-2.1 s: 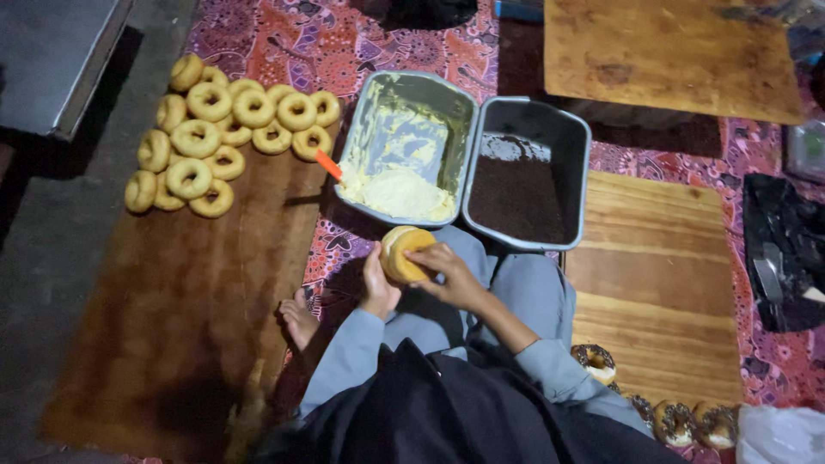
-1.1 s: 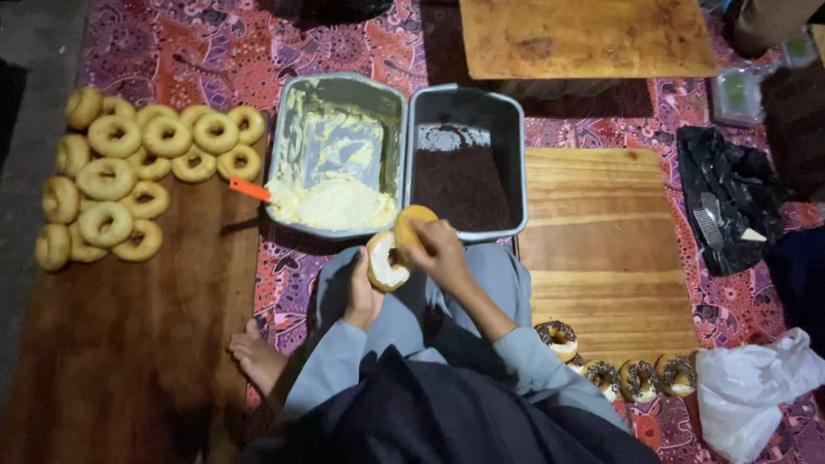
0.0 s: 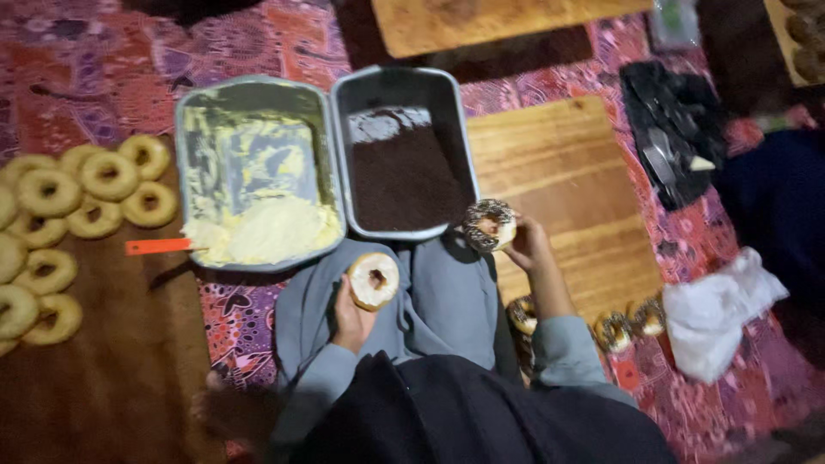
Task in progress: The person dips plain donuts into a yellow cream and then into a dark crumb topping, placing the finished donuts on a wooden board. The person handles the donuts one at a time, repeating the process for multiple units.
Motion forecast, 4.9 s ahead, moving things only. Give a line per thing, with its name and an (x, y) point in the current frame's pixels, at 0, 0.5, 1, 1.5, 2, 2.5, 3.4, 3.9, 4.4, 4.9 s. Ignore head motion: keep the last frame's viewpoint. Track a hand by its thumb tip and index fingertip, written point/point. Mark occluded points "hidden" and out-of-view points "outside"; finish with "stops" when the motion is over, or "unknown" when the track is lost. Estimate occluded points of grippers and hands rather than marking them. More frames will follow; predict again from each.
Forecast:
ring donut: (490, 226) (525, 275) (523, 282) (523, 282) (523, 282) (523, 282) (523, 282) (526, 282) (521, 292) (521, 292)
ring donut: (374, 280) (378, 278) (408, 274) (402, 200) (523, 236) (523, 253) stops
left hand: (341, 275)/(369, 261) (346, 273)/(375, 257) (370, 272)/(388, 271) (357, 270)/(376, 266) stops
right hand: (515, 221)/(499, 209) (547, 284)/(553, 273) (424, 249)/(407, 242) (398, 203)/(398, 195) (548, 239)/(535, 233) (565, 268)/(571, 259) (520, 309)/(561, 274) (513, 292)/(552, 261) (510, 273)/(540, 234) (506, 274)/(541, 239)

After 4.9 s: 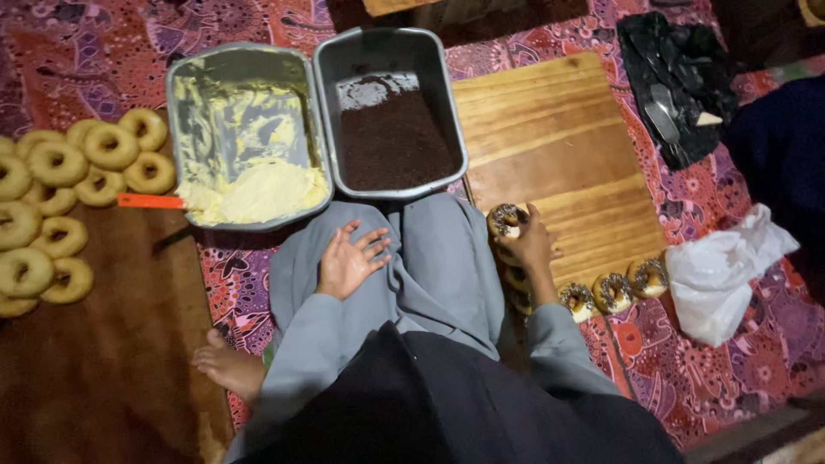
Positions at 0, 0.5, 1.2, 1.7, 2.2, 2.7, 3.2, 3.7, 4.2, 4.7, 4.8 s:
ring donut: (23, 272) (23, 272) outside (222, 268) (249, 267) (247, 176) (239, 197) (251, 209) (287, 234) (364, 150) (373, 137)
ring donut: outside outside (99, 272) (190, 246) (226, 269) (240, 270) (246, 258) (251, 262) (286, 246) (314, 236) (339, 244)
left hand: (337, 228)/(358, 224) (137, 298)/(167, 283) outside (187, 275)/(165, 272) (213, 274)/(224, 266) (207, 281)/(225, 262) (210, 264)/(228, 245) (211, 267)/(237, 242) (257, 243)/(281, 223) (282, 240)/(307, 220) (306, 245)/(330, 228)
right hand: (496, 240)/(531, 205) (497, 221)/(523, 205) (426, 185)/(439, 169) (302, 242)/(299, 208) (251, 289)/(252, 266) (249, 186)/(243, 168) (240, 215)/(228, 198) (250, 237)/(233, 212) (301, 248)/(291, 225) (371, 155)/(365, 136) (370, 136)/(369, 124)

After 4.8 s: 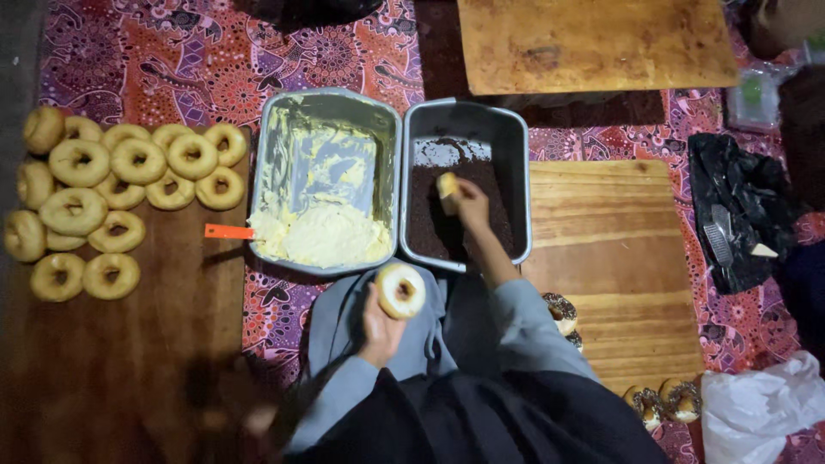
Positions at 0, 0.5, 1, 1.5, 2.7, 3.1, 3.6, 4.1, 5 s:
ring donut: (449, 191) (481, 218) (551, 269) (549, 281) stops
ring donut: (400, 291) (403, 291) (400, 287) (442, 309) (560, 244) (546, 256) stops
ring donut: (111, 276) (111, 276) (111, 276) (111, 276) (111, 276) (111, 276) (111, 276) (111, 276) (136, 263)
ring donut: (58, 277) (58, 277) (58, 277) (58, 277) (58, 277) (58, 277) (58, 277) (58, 277) (70, 264)
left hand: (368, 285)/(393, 273) (373, 286)/(402, 276) (374, 280)/(401, 268) (421, 282)/(442, 285) (398, 278)/(422, 278) (401, 279)/(423, 278) (400, 280)/(420, 279) (368, 307)/(388, 298) (137, 253)/(100, 239)
right hand: (448, 191)/(448, 178) (504, 217)/(490, 206) (569, 278)/(576, 266) (469, 288)/(449, 277) (579, 253)/(581, 242) (570, 271)/(595, 253) (543, 290)/(585, 253) (529, 263)/(573, 235) (514, 233)/(541, 220)

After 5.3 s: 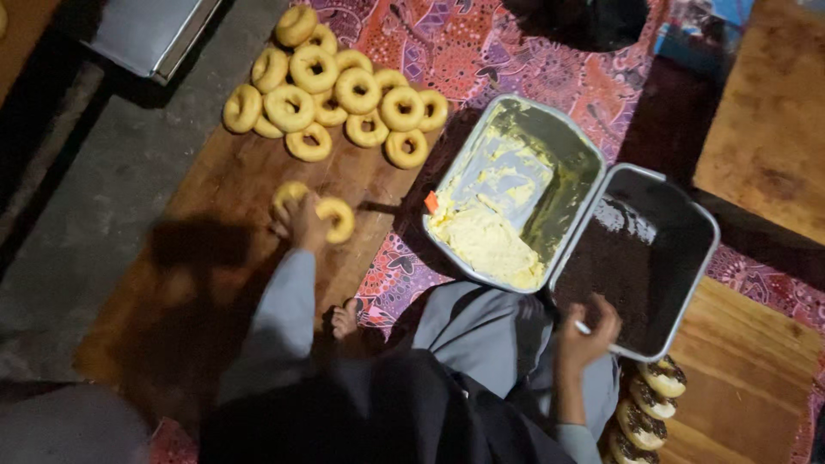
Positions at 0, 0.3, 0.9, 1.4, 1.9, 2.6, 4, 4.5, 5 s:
ring donut: (333, 219) (453, 325) (465, 269) (462, 251) (482, 257) (544, 309) (684, 368) (673, 358) (675, 357)
ring donut: (291, 202) (441, 308) (431, 335) (423, 298) (433, 304) (493, 345) (554, 372) (570, 381) (603, 368)
left hand: (331, 218)/(318, 194) (448, 329)/(433, 292) (397, 297)/(427, 297) (387, 272)/(407, 264) (399, 282)/(420, 271) (453, 305)/(478, 297) (509, 333)/(533, 340) (520, 336)/(543, 347) (532, 334)/(548, 346)
right hand: (578, 309)/(594, 300) (451, 341)/(455, 309) (460, 284)/(468, 264) (446, 275)/(448, 258) (459, 269)/(463, 252) (517, 334)/(531, 312) (716, 390)/(704, 371) (689, 374)/(704, 375) (601, 350)/(586, 330)

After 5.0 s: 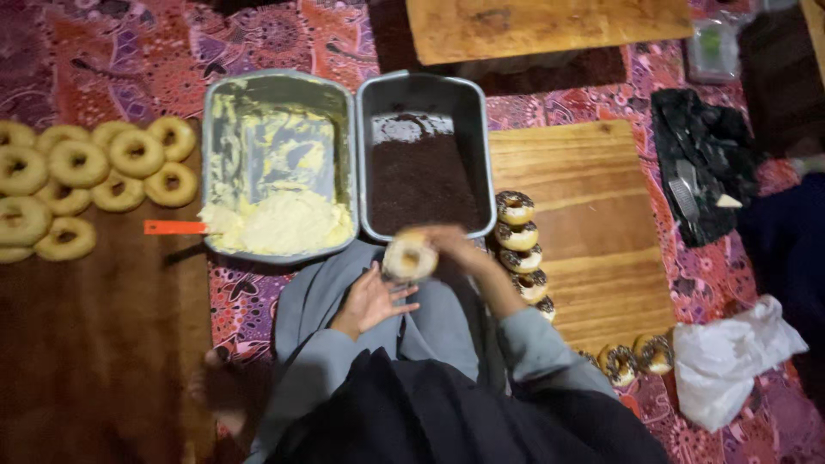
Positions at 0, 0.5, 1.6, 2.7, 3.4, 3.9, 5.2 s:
ring donut: (410, 256) (398, 193) (486, 192) stops
ring donut: (135, 152) (135, 152) (135, 152) (82, 173) (288, 278) (242, 249) (301, 290)
ring donut: (77, 162) (77, 162) (77, 162) (34, 191) (267, 301) (249, 291) (285, 282)
left hand: (375, 264)/(398, 264) (368, 265)/(389, 263) (157, 351)/(170, 328) (90, 168)/(38, 169) (245, 297)/(258, 281) (219, 291)/(243, 270) (266, 277)/(287, 257)
right hand: (428, 240)/(413, 231) (405, 198)/(406, 188) (520, 204)/(518, 194) (489, 249)/(495, 240) (295, 297)/(298, 261) (262, 257)/(252, 237) (315, 309)/(314, 274)

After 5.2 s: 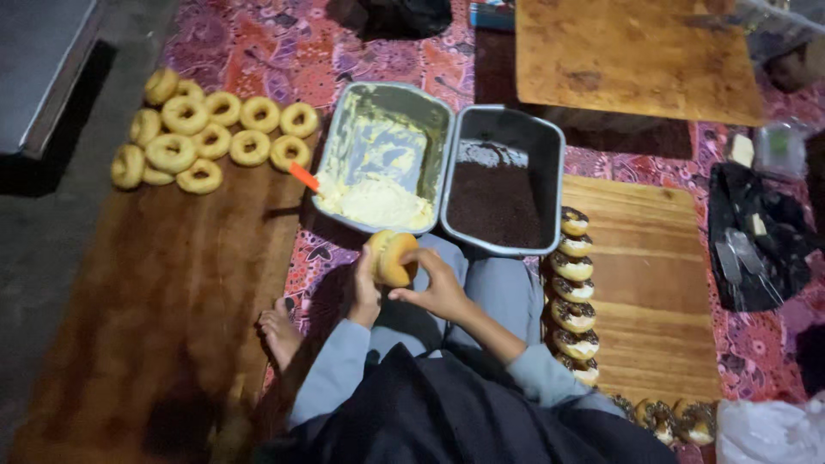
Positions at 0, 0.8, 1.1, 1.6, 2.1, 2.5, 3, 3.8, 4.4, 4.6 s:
ring donut: (400, 259) (480, 201) (476, 219) (588, 218) (570, 211) stops
ring donut: (379, 255) (409, 256) (421, 263) (428, 268) (450, 278) (500, 207) (513, 223) (572, 193) (541, 173) (541, 173)
left hand: (362, 249)/(379, 239) (379, 253)/(404, 246) (393, 264)/(417, 261) (394, 265)/(417, 261) (423, 264)/(444, 266) (427, 262)/(443, 263) (427, 261)/(443, 262) (423, 258)/(442, 259) (186, 198)/(167, 201) (162, 165)/(116, 159)
right hand: (401, 282)/(409, 251) (475, 210)/(476, 195) (483, 229)/(482, 218) (605, 225)/(613, 218) (561, 234)/(555, 229) (494, 217)/(495, 206) (529, 223)/(516, 215) (583, 197)/(591, 197) (395, 295)/(388, 285) (386, 291)/(382, 283)

